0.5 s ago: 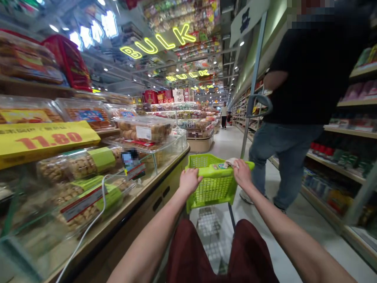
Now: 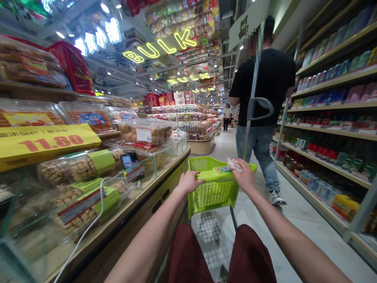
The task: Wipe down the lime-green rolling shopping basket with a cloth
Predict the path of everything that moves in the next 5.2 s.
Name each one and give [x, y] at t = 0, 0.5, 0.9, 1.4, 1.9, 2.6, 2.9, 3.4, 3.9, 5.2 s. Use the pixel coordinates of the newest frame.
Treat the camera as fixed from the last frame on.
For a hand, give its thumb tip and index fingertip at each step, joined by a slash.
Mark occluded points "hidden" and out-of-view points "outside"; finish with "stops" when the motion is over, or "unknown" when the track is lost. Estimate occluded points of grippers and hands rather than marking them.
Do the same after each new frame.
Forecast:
lime-green rolling shopping basket: [216, 188] [213, 188] [215, 189] [211, 190] [216, 190] [210, 179] [212, 178] [217, 181] [224, 189] [221, 181]
white patterned cloth: [232, 165] [218, 166] [219, 167] [210, 170] [230, 165] [240, 166] [251, 165] [253, 173] [237, 176] [217, 194]
left hand: [205, 179]/[201, 174] [213, 177]/[207, 176] [216, 179]/[209, 168] [214, 179]/[208, 177] [216, 187]/[210, 176] [237, 187]/[229, 180] [240, 186]/[233, 176] [243, 185]/[232, 178] [219, 199]/[218, 182] [218, 184]/[219, 183]
right hand: [235, 170]/[232, 164] [221, 173]/[218, 167] [224, 171]/[221, 168] [215, 175]/[212, 172] [232, 170]/[229, 167] [245, 170]/[242, 167] [256, 168]/[253, 165] [258, 179]/[253, 175] [243, 181]/[238, 178] [218, 181]/[216, 183]

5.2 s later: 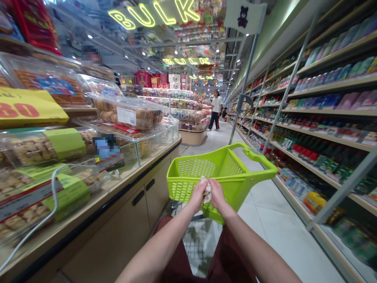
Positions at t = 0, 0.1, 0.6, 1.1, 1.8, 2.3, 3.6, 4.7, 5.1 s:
white patterned cloth: [206, 191] [205, 189] [196, 184] [181, 179] [199, 176] [235, 169] [237, 170] [214, 202] [212, 197]
left hand: [209, 181]/[209, 179] [206, 181]/[207, 180] [197, 193]/[195, 180] [174, 188]/[177, 176] [185, 191]/[190, 177] [188, 184]/[189, 170] [198, 183]/[198, 172] [215, 190]/[215, 187] [201, 184]/[199, 180]
right hand: [209, 178]/[206, 179] [208, 180]/[205, 180] [194, 186]/[195, 178] [182, 183]/[179, 180] [203, 179]/[199, 178] [235, 170]/[233, 166] [244, 176]/[239, 170] [234, 182]/[225, 182] [228, 186]/[229, 177]

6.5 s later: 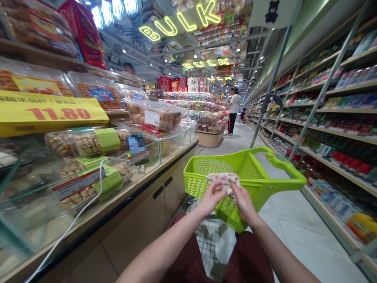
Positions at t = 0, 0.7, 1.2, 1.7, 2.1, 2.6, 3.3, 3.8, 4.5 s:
white patterned cloth: [224, 182] [221, 201] [282, 180] [270, 184] [247, 201] [236, 194] [217, 196] [205, 191] [191, 185]
left hand: [227, 193]/[225, 185] [228, 201]/[225, 202] [241, 208]/[240, 195] [229, 214]/[233, 199] [226, 213]/[230, 200] [218, 211]/[222, 197] [203, 207]/[205, 192] [193, 203]/[195, 190] [182, 204]/[183, 192]
right hand: [229, 184]/[225, 182] [216, 215]/[218, 193] [284, 192]/[276, 179] [274, 199]/[265, 187] [249, 210]/[241, 202] [236, 205]/[230, 198] [217, 203]/[210, 199] [206, 199]/[201, 195] [189, 192]/[185, 189]

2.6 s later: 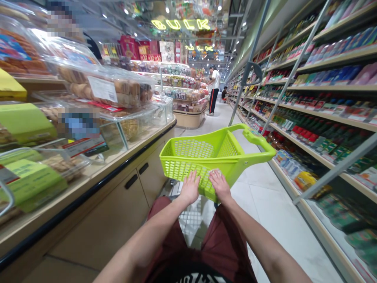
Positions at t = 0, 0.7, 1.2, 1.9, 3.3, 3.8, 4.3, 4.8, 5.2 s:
white patterned cloth: [214, 173] [196, 176] [184, 174] [168, 170] [197, 166] [205, 164] [205, 169] [222, 157] [223, 158]
left hand: [196, 191]/[200, 177] [181, 190]/[183, 175] [170, 187]/[172, 174] [159, 190]/[160, 177] [185, 188]/[186, 174] [192, 189]/[193, 174] [206, 180]/[210, 175] [203, 183]/[204, 170] [203, 190]/[205, 174]
right hand: [214, 183]/[208, 178] [195, 183]/[188, 181] [185, 181]/[179, 178] [166, 177]/[162, 175] [200, 174]/[193, 167] [209, 172]/[202, 164] [206, 176]/[204, 163] [224, 170]/[216, 163] [226, 173]/[219, 165]

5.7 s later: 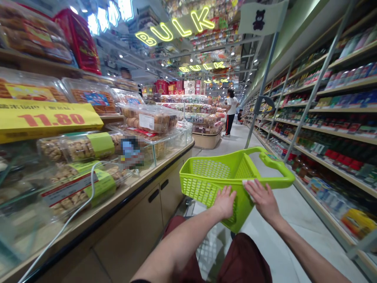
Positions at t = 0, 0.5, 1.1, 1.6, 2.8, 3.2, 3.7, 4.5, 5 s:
white patterned cloth: [247, 185] [255, 198] [268, 170] [237, 177] [230, 178] [221, 176] [209, 178] [220, 178] [204, 177]
left hand: [231, 209]/[235, 191] [242, 208]/[247, 192] [223, 192]/[227, 177] [211, 196]/[215, 179] [191, 199]/[195, 182] stops
right hand: [255, 195]/[245, 186] [264, 209]/[254, 199] [270, 185]/[263, 173] [242, 188]/[233, 181] [231, 186]/[226, 178] [225, 186]/[218, 178] [211, 187]/[206, 180] [220, 187]/[215, 177] [205, 186]/[201, 179]

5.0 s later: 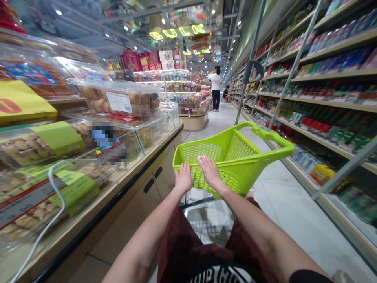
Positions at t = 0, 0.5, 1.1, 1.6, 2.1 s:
lime-green rolling shopping basket: [222, 163] [223, 162] [221, 158] [219, 154] [219, 150]
white patterned cloth: [201, 159] [201, 160] [206, 157] [209, 153] [200, 152]
left hand: [190, 180]/[189, 164] [185, 180]/[185, 164] [187, 180]/[186, 165] [187, 180]/[187, 164] [184, 171]/[187, 160]
right hand: [203, 168]/[198, 161] [203, 167]/[196, 161] [207, 164]/[201, 158] [209, 161]/[204, 155] [204, 160]/[198, 154]

